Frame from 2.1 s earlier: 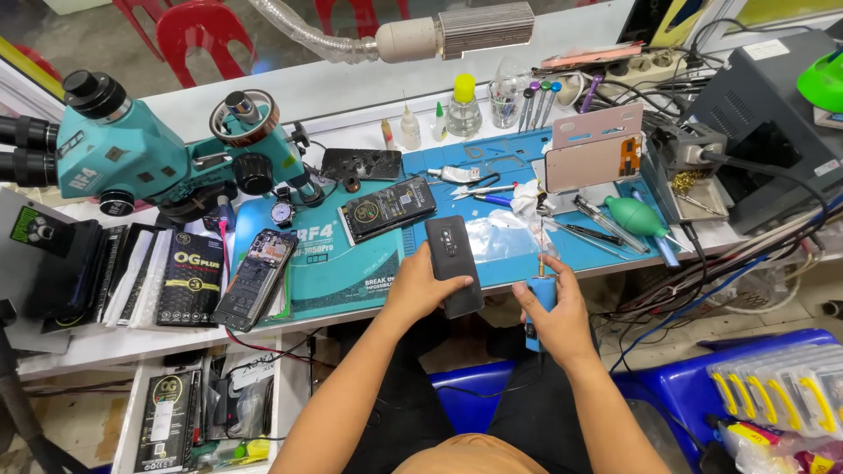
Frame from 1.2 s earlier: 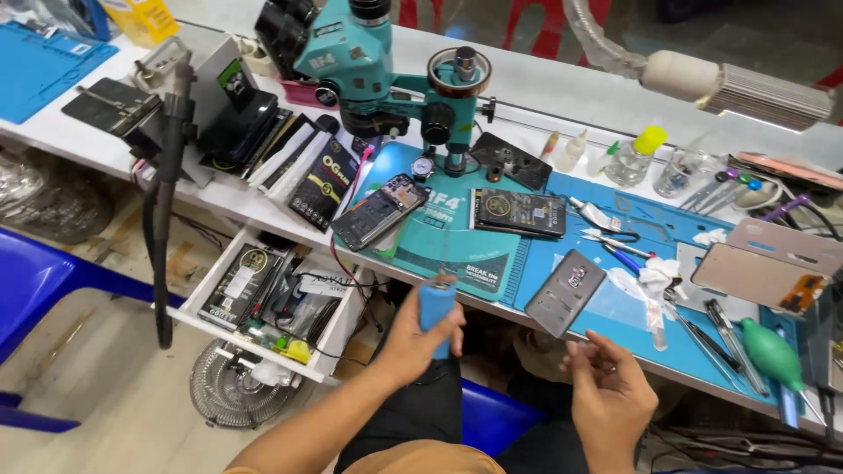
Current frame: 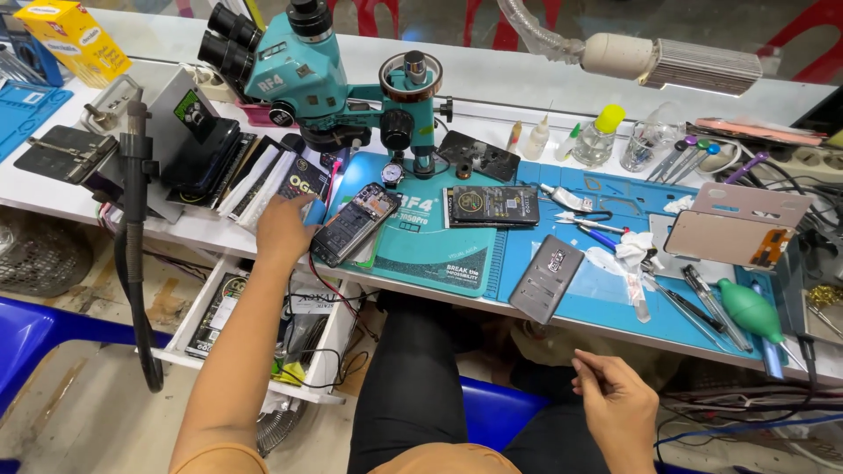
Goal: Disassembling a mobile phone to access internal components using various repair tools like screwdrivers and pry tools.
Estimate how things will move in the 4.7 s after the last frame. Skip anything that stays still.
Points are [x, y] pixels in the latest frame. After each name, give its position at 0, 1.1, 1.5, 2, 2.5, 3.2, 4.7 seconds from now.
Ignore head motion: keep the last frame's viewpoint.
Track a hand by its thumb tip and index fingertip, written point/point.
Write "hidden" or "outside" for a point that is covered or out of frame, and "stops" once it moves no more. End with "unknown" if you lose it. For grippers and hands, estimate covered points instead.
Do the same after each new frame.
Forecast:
dark grey smartphone: [547, 279] [540, 277] [491, 291] [494, 286] [567, 302] [569, 301] [512, 299]
green rubber air blower: [750, 309] [750, 309] [750, 309] [728, 299] [689, 306] [666, 272] [725, 287]
left hand: [315, 226]/[312, 196] [527, 256]/[531, 249] [511, 278]/[521, 292] [514, 308]/[490, 270] [582, 315]/[573, 311] [575, 315]/[571, 294] [522, 288]/[491, 245]
right hand: [577, 365]/[573, 355] [536, 313]/[526, 326] [538, 317]/[526, 363] [721, 310]/[746, 287] [811, 306]/[673, 291] [769, 254]/[646, 263] [725, 282]/[768, 271]

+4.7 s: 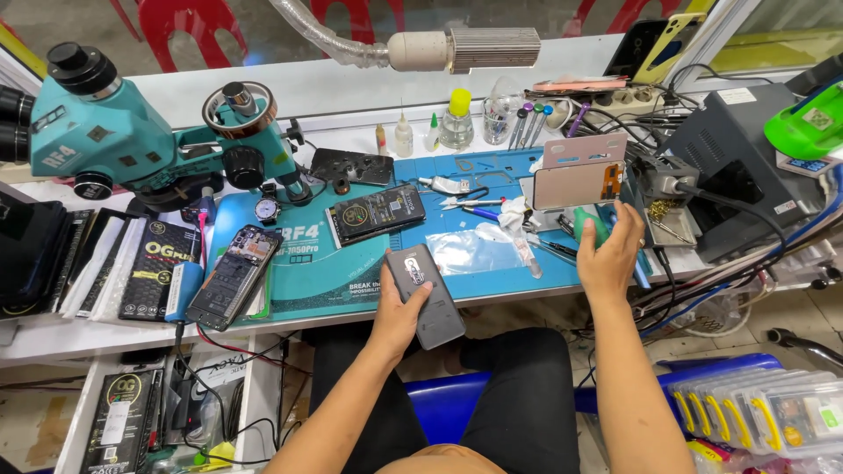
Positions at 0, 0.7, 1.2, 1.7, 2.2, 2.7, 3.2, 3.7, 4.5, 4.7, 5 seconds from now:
dark grey smartphone: [425, 295] [428, 299] [422, 263] [438, 266] [441, 266] [448, 264] [452, 268] [438, 277] [445, 286] [449, 289] [444, 297]
green rubber air blower: [589, 228] [579, 235] [579, 235] [579, 235] [579, 235] [579, 235] [579, 235] [579, 235] [567, 240] [574, 226] [588, 235]
white cleaning wipe: [512, 212] [508, 207] [448, 264] [479, 244] [444, 250] [448, 259] [452, 258] [489, 263] [505, 247] stops
left hand: [426, 285]/[387, 251] [431, 286]/[407, 239] [443, 264]/[442, 259] [435, 271]/[376, 217] [445, 271]/[443, 264] [449, 276]/[441, 262] [449, 277]/[443, 264] [437, 268]/[428, 262] [452, 273]/[438, 254] [451, 274]/[440, 258] [445, 262]/[449, 267]
right hand: [591, 222]/[617, 203] [510, 219]/[506, 215] [448, 257]/[450, 252] [481, 248]/[472, 245] [453, 258]/[443, 254] [454, 262]/[451, 258] [457, 260]/[453, 257] [471, 263]/[467, 258] [571, 227]/[591, 203] [532, 240]/[547, 222] [578, 244]/[594, 219]

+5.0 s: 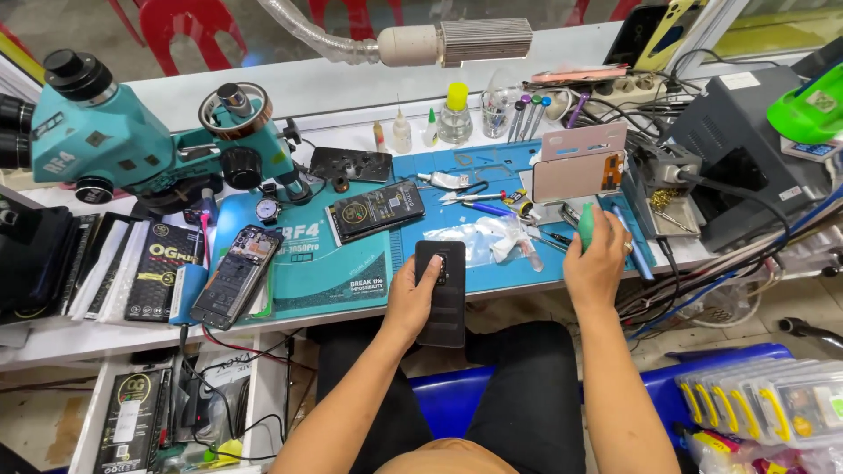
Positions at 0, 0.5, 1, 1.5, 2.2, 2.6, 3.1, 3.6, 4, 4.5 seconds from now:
dark grey smartphone: [440, 292] [468, 294] [460, 289] [438, 295] [444, 234] [463, 218] [450, 214] stops
green rubber air blower: [589, 226] [528, 254] [506, 254] [527, 258] [626, 216] [612, 220] stops
left hand: [443, 257]/[448, 262] [474, 275]/[463, 263] [474, 278]/[451, 249] [414, 267]/[489, 265] [437, 242]/[414, 211] [466, 233]/[444, 194] [491, 271]/[511, 292] [433, 364]/[433, 335] [399, 346]/[406, 349] [394, 342]/[404, 344]
right hand: [579, 236]/[595, 210] [612, 231]/[523, 240] [565, 206]/[504, 248] [594, 206]/[530, 251] [609, 233]/[661, 204] [602, 230]/[626, 209] [387, 387]/[377, 331] [419, 221]/[383, 193] [405, 217]/[370, 181] [402, 238]/[382, 189]

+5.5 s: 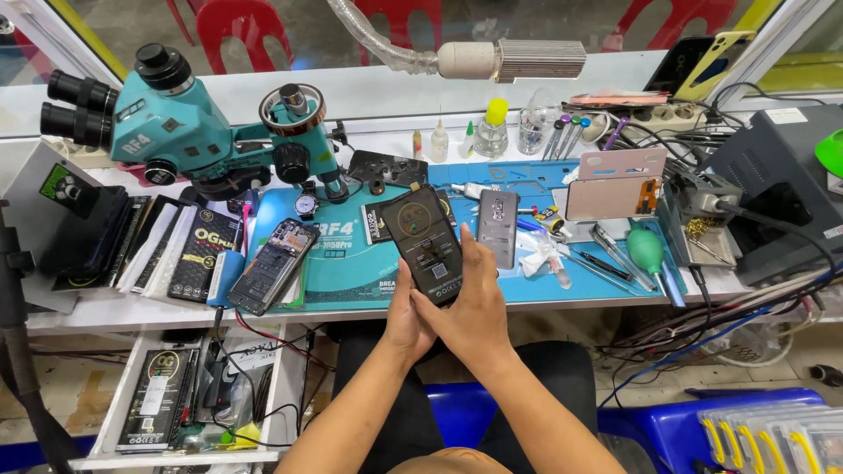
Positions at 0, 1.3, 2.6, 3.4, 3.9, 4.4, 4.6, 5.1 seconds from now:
phone with black and gold screen protector: [427, 244] [438, 250] [439, 229] [448, 233] stops
left hand: [396, 255]/[442, 242] [400, 252]/[459, 252] [401, 230]/[473, 226] [415, 242]/[480, 234] stops
right hand: [417, 296]/[467, 223] [534, 255]/[525, 267] [474, 323]/[474, 289] [461, 316]/[468, 284] [437, 311]/[447, 255] [451, 302]/[465, 247] [438, 317]/[448, 260] [446, 311]/[463, 254]

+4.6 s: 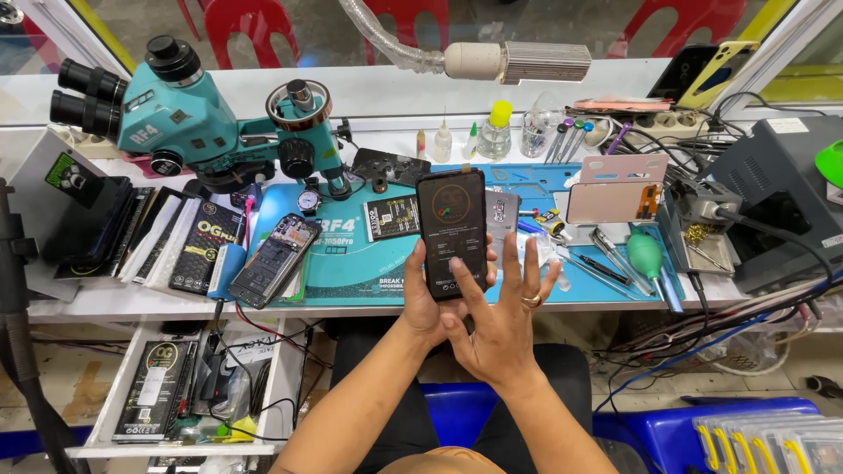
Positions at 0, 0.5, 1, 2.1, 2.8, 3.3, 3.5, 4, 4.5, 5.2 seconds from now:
right hand: [440, 314]/[452, 258] [448, 309]/[467, 252] [441, 312]/[454, 259] [453, 314]/[469, 259] [458, 320]/[468, 270] [461, 326]/[465, 280] [454, 336]/[453, 292] [462, 327]/[465, 283] [466, 333]/[468, 291] [475, 309]/[487, 279]

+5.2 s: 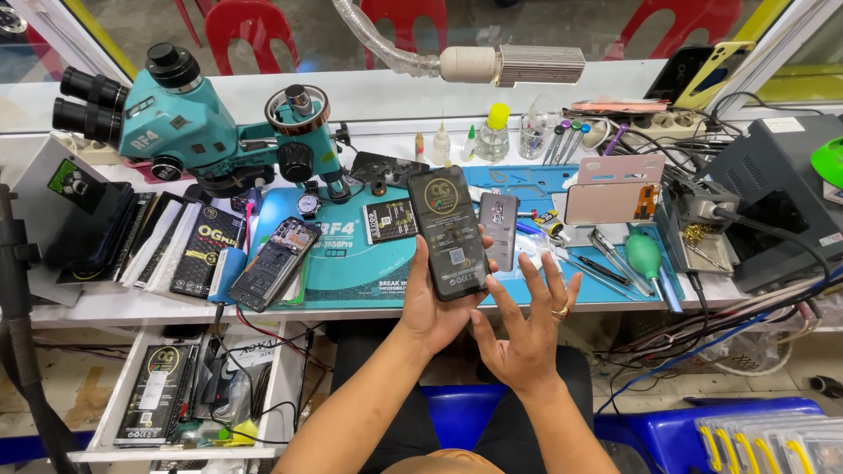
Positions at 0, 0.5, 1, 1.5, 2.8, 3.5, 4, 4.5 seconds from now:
phone with black and gold screen protector: [448, 233] [459, 246] [459, 246] [446, 241] [472, 244] [448, 268] stops
left hand: [421, 237]/[479, 229] [427, 232]/[474, 227] [437, 236]/[467, 226] [439, 257]/[468, 226] [494, 284]/[490, 233] [412, 292]/[489, 264] [420, 291]/[492, 275] [425, 288]/[494, 272]
right hand: [473, 311]/[484, 281] [494, 270]/[493, 263] [497, 268]/[493, 265] [491, 293]/[482, 294] [505, 287]/[503, 251] [482, 321]/[491, 280] [479, 346]/[477, 306] [553, 270]/[553, 214]

